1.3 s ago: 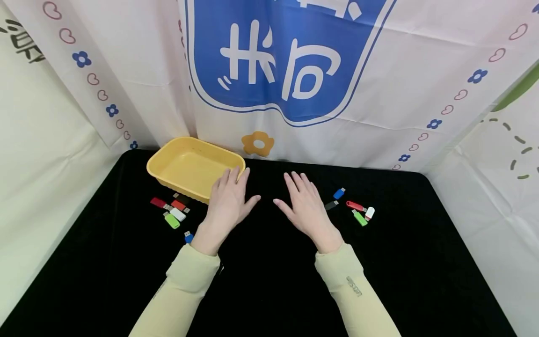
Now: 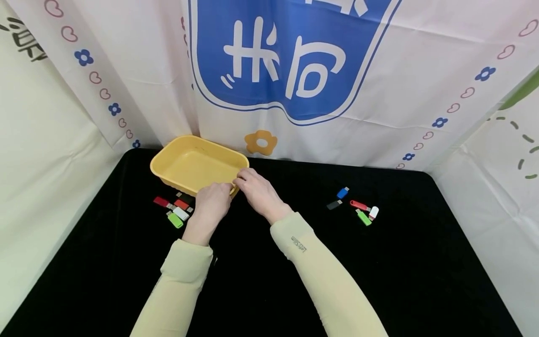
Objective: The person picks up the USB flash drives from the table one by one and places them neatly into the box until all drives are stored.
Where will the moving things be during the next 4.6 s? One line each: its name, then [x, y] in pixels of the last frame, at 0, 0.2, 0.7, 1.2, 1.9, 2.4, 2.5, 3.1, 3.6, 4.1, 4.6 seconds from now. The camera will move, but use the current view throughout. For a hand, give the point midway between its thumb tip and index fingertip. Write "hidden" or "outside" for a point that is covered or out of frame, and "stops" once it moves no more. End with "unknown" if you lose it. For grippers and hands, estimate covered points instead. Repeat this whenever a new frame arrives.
yellow plastic box: [199, 168] [200, 168] [213, 170] [233, 175] [268, 185] [285, 191] stops
left hand: [223, 197] [223, 197] [237, 200] [250, 210] [270, 228] [267, 232] [265, 230] [263, 230] [263, 230] [264, 219] [226, 194]
right hand: [231, 183] [232, 184] [244, 186] [258, 195] [277, 218] [284, 233] stops

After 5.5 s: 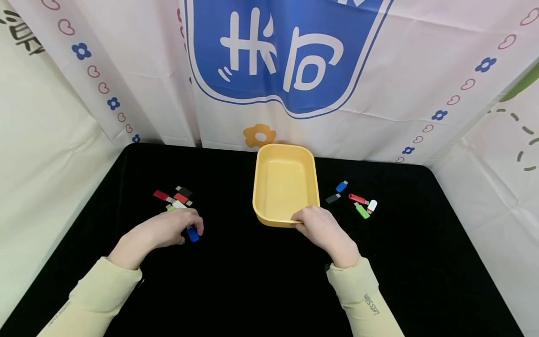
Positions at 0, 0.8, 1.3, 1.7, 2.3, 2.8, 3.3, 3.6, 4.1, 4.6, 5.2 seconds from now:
blue USB flash drive: [193, 234] [205, 230] [223, 205] [233, 194] [255, 182] [269, 177] [273, 173] [275, 175] [277, 177] hidden hidden
left hand: [189, 239] [199, 232] [222, 207] [232, 196] [254, 185] [266, 178] [270, 175] [272, 177] [271, 174] [266, 169] [261, 174]

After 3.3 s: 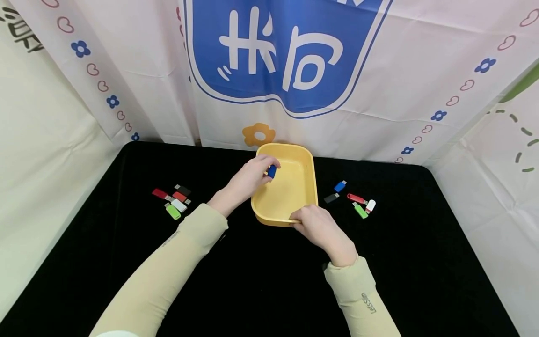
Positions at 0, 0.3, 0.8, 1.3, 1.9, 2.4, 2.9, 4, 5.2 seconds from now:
left hand: [268, 175] [271, 176] [270, 173] [265, 168] [260, 173] [260, 174] [261, 171] [260, 156] [204, 181]

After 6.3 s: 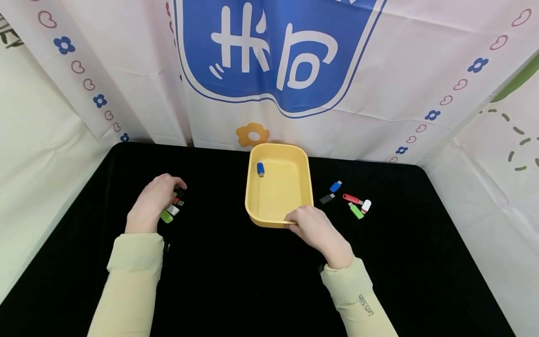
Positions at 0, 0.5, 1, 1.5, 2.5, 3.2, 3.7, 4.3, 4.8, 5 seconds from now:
black USB flash drive: [179, 190] [182, 189] [204, 182] [226, 176] [251, 183] [269, 181] [278, 185] [278, 188] hidden hidden
left hand: [171, 191] [178, 192] [204, 183] [224, 176] [249, 184] [266, 184] [273, 188] [272, 187] [268, 180] [266, 177]

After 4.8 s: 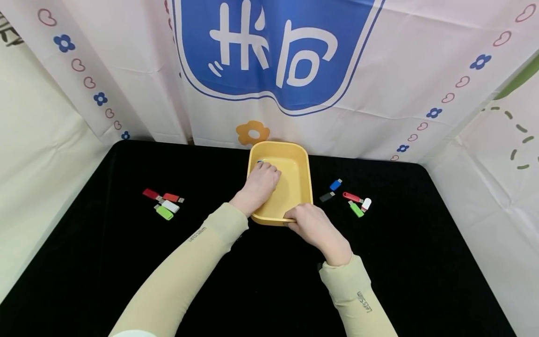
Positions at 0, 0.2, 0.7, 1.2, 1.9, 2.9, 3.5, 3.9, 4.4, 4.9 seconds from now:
green USB flash drive: [163, 212] [163, 212] [163, 212] [163, 212] [163, 212] [163, 212] [163, 212] [166, 213] [175, 207] [186, 200]
left hand: [268, 178] [265, 175] [264, 171] [264, 167] [257, 155] [228, 192] [165, 210] [156, 216] [169, 210] [179, 199]

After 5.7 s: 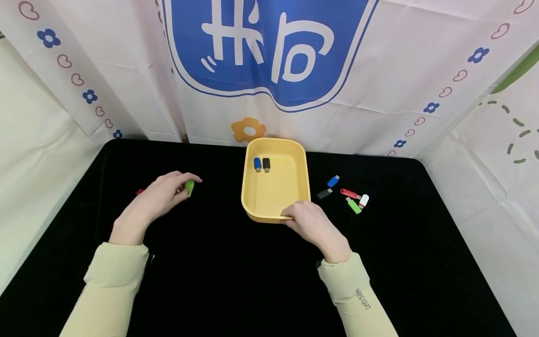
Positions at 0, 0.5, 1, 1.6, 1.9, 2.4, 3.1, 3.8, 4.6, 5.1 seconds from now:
green USB flash drive: [190, 188] [195, 186] [218, 175] [254, 161] [266, 162] [279, 162] [281, 164] [276, 165] stops
left hand: [188, 186] [194, 183] [216, 173] [252, 161] [264, 163] [274, 163] [275, 166] [269, 164] stops

